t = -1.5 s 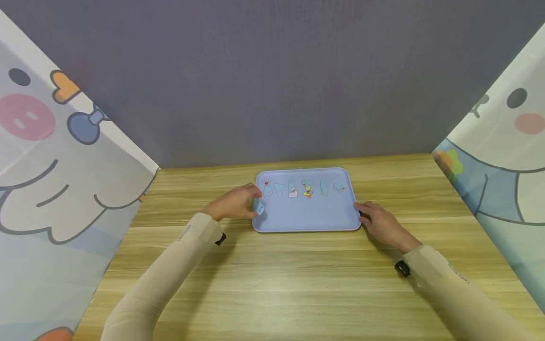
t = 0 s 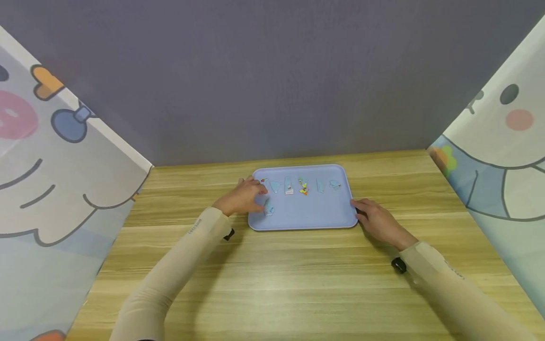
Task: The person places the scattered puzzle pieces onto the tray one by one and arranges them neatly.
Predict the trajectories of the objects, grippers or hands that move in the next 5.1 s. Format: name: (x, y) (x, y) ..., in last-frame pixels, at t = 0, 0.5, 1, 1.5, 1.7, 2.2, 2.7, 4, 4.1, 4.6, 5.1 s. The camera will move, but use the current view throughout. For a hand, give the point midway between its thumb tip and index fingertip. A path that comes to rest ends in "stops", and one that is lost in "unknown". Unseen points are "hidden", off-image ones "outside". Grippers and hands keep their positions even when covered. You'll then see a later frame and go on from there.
red puzzle piece: (246, 191) (246, 191) (243, 192) (242, 192) (242, 193) (242, 193) (239, 192) (278, 203) (281, 204) stops
left hand: (263, 204) (250, 193) (243, 194) (240, 195) (240, 196) (239, 198) (235, 197) (275, 208) (277, 209) (278, 201) unknown

